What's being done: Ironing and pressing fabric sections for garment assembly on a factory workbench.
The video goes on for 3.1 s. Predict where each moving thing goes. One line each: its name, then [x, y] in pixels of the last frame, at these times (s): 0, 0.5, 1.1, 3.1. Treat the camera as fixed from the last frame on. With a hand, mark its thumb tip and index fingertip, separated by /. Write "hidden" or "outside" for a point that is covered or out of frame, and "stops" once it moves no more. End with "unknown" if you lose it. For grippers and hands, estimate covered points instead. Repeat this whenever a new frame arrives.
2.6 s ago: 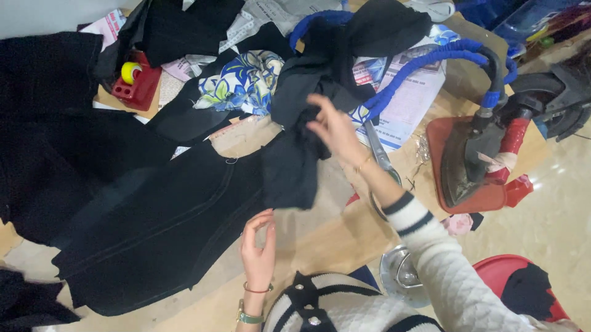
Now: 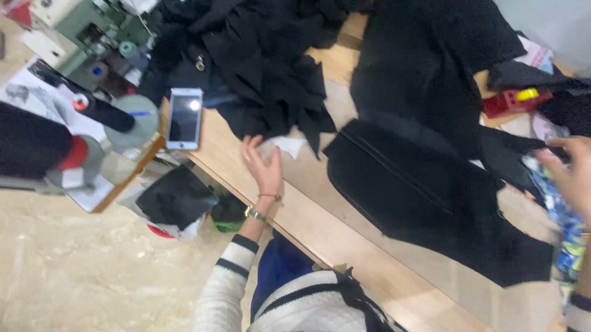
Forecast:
bunch of black cut fabric pieces: [282, 100] [299, 100] [330, 148] [285, 147]
black garment with ring zipper pull: [226, 41] [226, 41] [226, 41] [219, 31]
left hand: [278, 148]/[260, 138] [269, 119]/[268, 103] [266, 74]/[263, 61] outside
right hand: [514, 152]/[526, 139] [304, 114]/[319, 74] [334, 148]/[345, 129] [269, 152]/[277, 138]

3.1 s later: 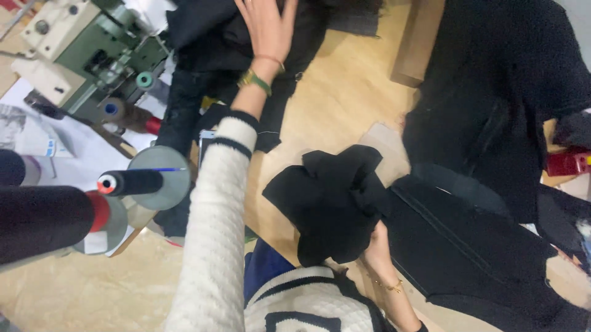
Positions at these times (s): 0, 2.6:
bunch of black cut fabric pieces: [328, 203] [300, 97]
large black garment panel: [494, 106] outside
left hand: [295, 5]/outside outside
right hand: [320, 228]/[323, 200] [442, 96]/[442, 93]

